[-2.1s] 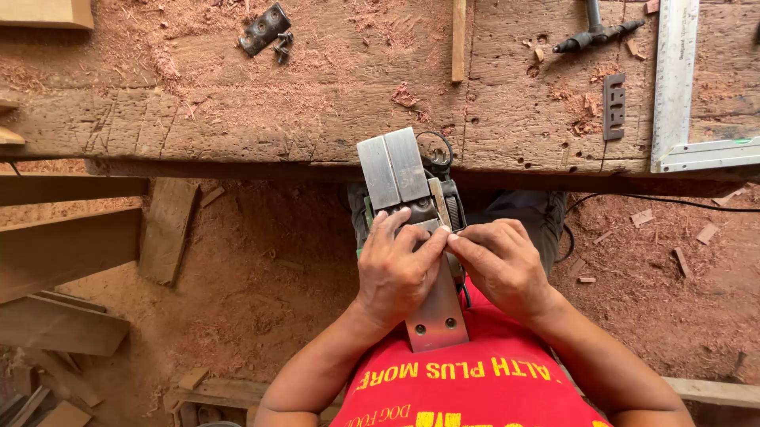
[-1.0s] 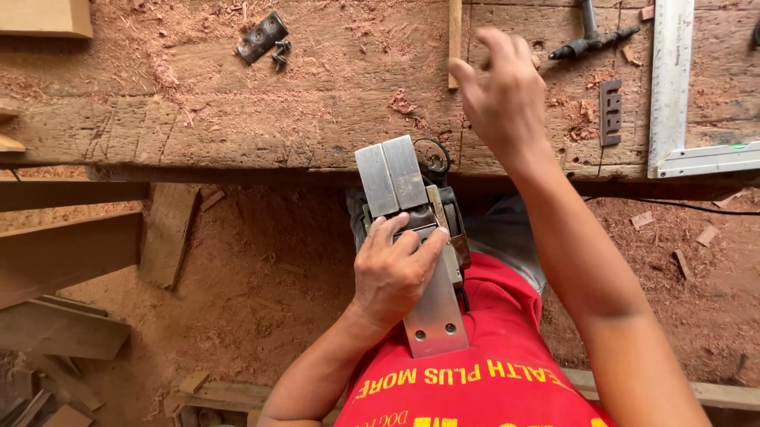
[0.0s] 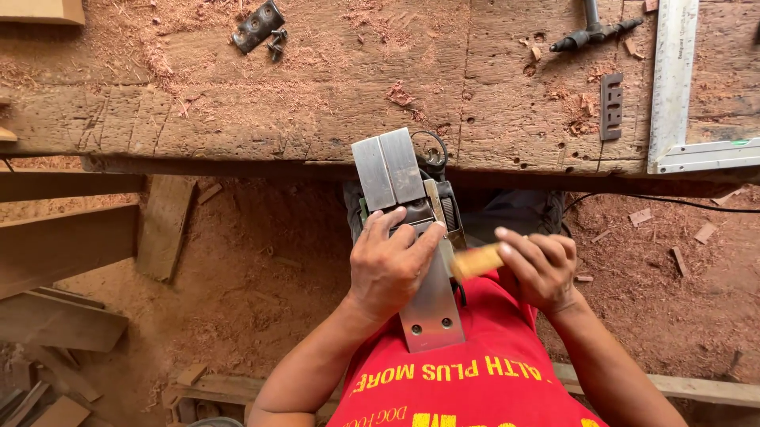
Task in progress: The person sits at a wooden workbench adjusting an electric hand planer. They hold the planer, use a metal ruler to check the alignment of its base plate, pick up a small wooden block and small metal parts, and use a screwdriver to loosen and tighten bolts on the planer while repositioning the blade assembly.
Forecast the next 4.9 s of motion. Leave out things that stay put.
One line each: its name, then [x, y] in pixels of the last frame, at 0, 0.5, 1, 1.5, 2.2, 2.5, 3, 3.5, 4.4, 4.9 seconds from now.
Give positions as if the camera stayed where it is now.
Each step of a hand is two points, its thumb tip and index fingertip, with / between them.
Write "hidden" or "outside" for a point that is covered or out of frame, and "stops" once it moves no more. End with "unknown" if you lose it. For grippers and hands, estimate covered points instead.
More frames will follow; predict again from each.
green electric hand planer with silver sole: [410, 231] [409, 232] [408, 232] [415, 238] [418, 230] [429, 221] [396, 217] [394, 77] [410, 94] [415, 77]
small wooden stick: [483, 259] [489, 261] [483, 237] [481, 118] [481, 118] [481, 118] [481, 118] [481, 118] [481, 118] hidden
metal L-shaped try square ruler: [672, 83] [672, 83] [672, 83] [672, 83] [672, 83] [672, 83] [672, 83] [672, 83] [743, 23] [473, 112]
left hand: [433, 239]/[439, 224] [432, 239]/[439, 224] [432, 239]/[438, 223] [423, 236]/[420, 228] [384, 212]/[371, 178] [391, 201]/[393, 174] [352, 200]/[343, 151] [370, 32]/[345, 13] [400, 46]/outside [394, 28]/outside
right hand: [500, 253]/[501, 241] [505, 251]/[510, 242] [506, 238]/[504, 225] [460, 189]/[455, 183] [513, 93]/[530, 79] [481, 259]/[493, 205] [437, 288]/[448, 190] [439, 107]/[438, 75] [685, 115]/[709, 89] [495, 143]/[519, 70]

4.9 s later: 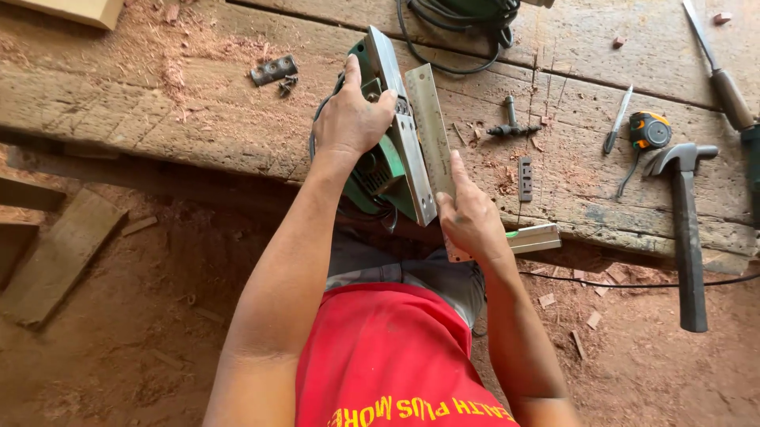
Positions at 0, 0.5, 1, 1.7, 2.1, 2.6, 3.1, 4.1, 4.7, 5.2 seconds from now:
metal L-shaped try square ruler: [438, 160] [432, 154] [429, 155] [428, 158] [425, 157] [416, 153] [416, 154] [423, 153] [435, 149] [564, 145]
left hand: [385, 97]/[343, 56] [383, 95]/[337, 51] [384, 95]/[339, 50] [382, 95]/[336, 49] [375, 91]/[334, 53] [377, 87]/[364, 90] [379, 83]/[367, 93] [379, 93]/[361, 90] [382, 94]/[360, 80] [379, 99]/[339, 52]
right hand: [443, 195]/[462, 148] [440, 194]/[454, 147] [440, 195]/[454, 148] [438, 197]/[452, 150] [437, 206]/[453, 155] [431, 205]/[443, 151] [431, 205]/[443, 152] [434, 201]/[447, 150] [443, 200]/[459, 150] [554, 169]/[586, 136]

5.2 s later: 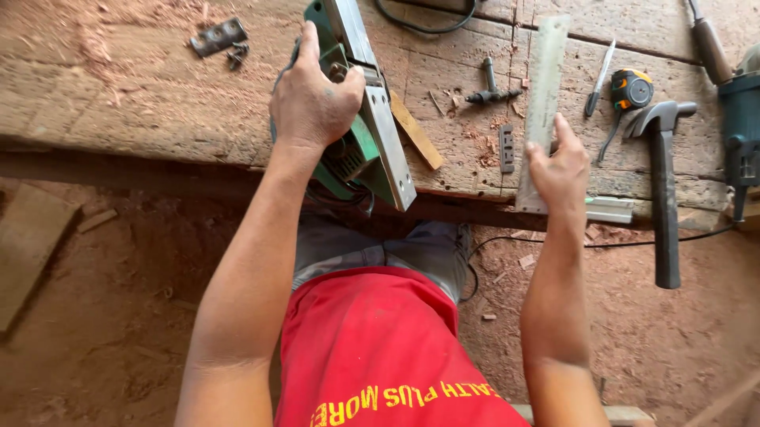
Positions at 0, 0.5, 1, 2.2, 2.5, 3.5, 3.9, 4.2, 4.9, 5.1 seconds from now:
small wooden stick: [414, 133] [418, 115] [474, 63] [402, 79] stops
metal L-shaped try square ruler: [541, 119] [565, 115] [565, 115] [561, 91] [434, 118] [405, 133] [407, 135] [396, 136] stops
left hand: [346, 76]/[296, 22] [368, 66]/[312, 9] [368, 68]/[312, 12] [356, 61]/[303, 14] [347, 61]/[295, 16] [345, 70]/[288, 15] [342, 65]/[290, 18] [345, 59]/[312, 29] [351, 63]/[332, 62] [350, 61]/[329, 58]
right hand: [532, 144]/[564, 108] [421, 132]/[435, 113] [456, 73]/[457, 67] [535, 136]/[563, 103] [447, 166]/[467, 117] [413, 174]/[428, 125] [416, 182]/[432, 129] [407, 188]/[423, 132] stops

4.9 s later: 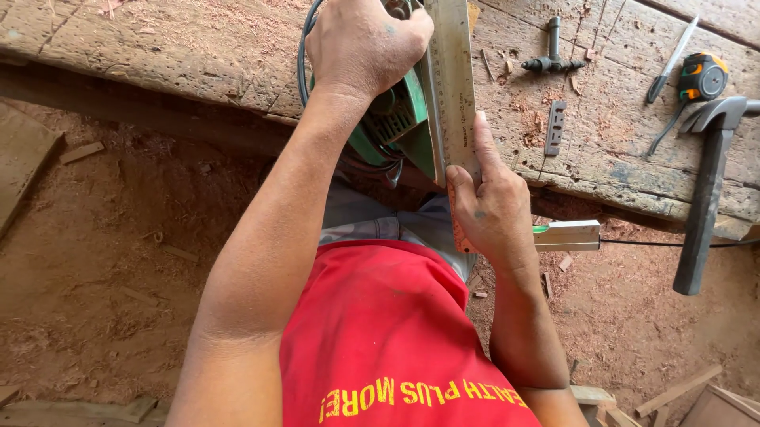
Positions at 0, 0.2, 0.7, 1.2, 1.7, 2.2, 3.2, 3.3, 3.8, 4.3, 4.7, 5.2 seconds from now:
green electric hand planer with silver sole: [406, 81] [406, 80] [410, 74] [426, 60] [418, 64] [418, 64] [422, 67] [422, 67] [422, 66] [425, 68] [421, 65] [413, 66]
small wooden stick: [471, 19] [471, 19] [471, 19] [471, 19] [511, 11] outside outside outside outside [489, 41] stops
metal L-shaped try square ruler: [458, 109] [458, 109] [593, 112] [643, 120] [643, 120] [643, 120] [643, 120] [643, 120] [643, 120] [641, 115] [581, 86] [470, 110]
left hand: [414, 14]/[391, 9] [413, 12]/[388, 3] [412, 10]/outside [438, 10]/outside [433, 17]/outside [432, 15]/outside [437, 20]/outside [438, 22]/outside [435, 16]/outside [428, 11]/outside [427, 20]/outside [418, 15]/outside
right hand: [454, 169]/[484, 109] [454, 170]/[484, 112] [573, 145]/[615, 111] [508, 76]/[516, 78] [474, 63]/[500, 34] outside [496, 1]/outside [493, 3]/outside [507, 22]/[512, 13] [614, 142]/[633, 134] [546, 151]/[579, 84] [467, 159]/[496, 105]

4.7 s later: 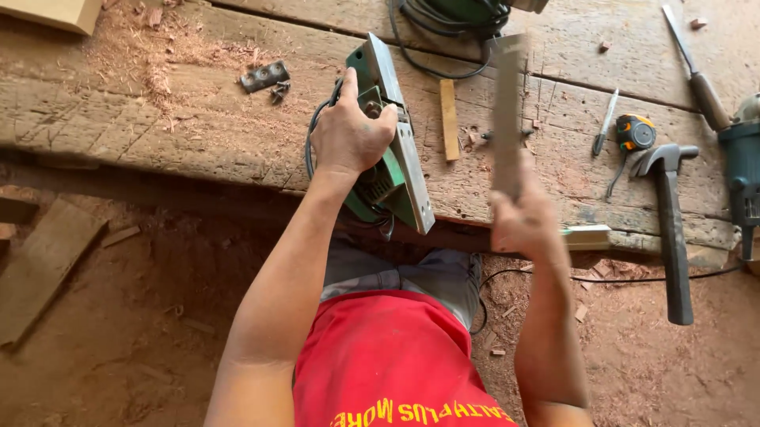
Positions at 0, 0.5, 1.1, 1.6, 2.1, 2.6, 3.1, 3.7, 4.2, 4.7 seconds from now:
metal L-shaped try square ruler: [507, 145] [428, 171] [427, 168] [428, 169] [427, 170] [428, 170] [428, 170] [418, 172] [414, 166] [414, 166]
left hand: [384, 112]/[340, 70] [377, 109]/[333, 73] [379, 113]/[332, 70] [378, 112]/[333, 70] [376, 112]/[333, 70] [377, 115]/[332, 68] [375, 110]/[332, 69] [375, 108]/[332, 69] [379, 102]/[352, 82] [379, 101]/[357, 100]
right hand: [497, 197]/[513, 143] [436, 210]/[452, 166] [434, 210]/[449, 166] [433, 210]/[453, 167] [434, 210]/[453, 167] [433, 210]/[451, 166] [433, 210]/[451, 166] [427, 223]/[446, 172] stops

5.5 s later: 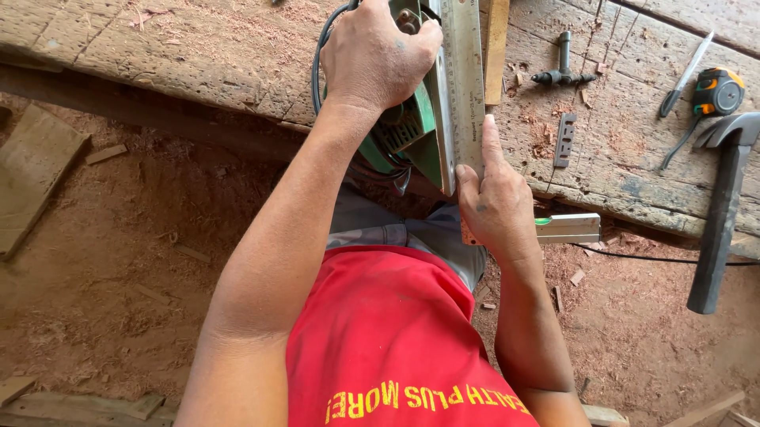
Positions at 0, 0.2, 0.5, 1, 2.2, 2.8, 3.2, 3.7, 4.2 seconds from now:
green electric hand planer with silver sole: [417, 89] [415, 89] [422, 78] [436, 70] [430, 73] [433, 73] [424, 66] [418, 73] [419, 77]
metal L-shaped try square ruler: [469, 109] [523, 100] [639, 118] [649, 126] [649, 126] [589, 92] [475, 110] stops
left hand: [426, 24]/[393, 19] [428, 24]/outside [433, 31]/outside [450, 24]/outside [445, 27]/outside [446, 25]/outside [432, 19]/outside stops
right hand: [462, 168]/[496, 114] [511, 152]/[551, 105] [620, 143]/[652, 124] [483, 62]/[526, 39] [583, 50]/[606, 42] [577, 129]/[610, 85] [470, 141]/[498, 96] stops

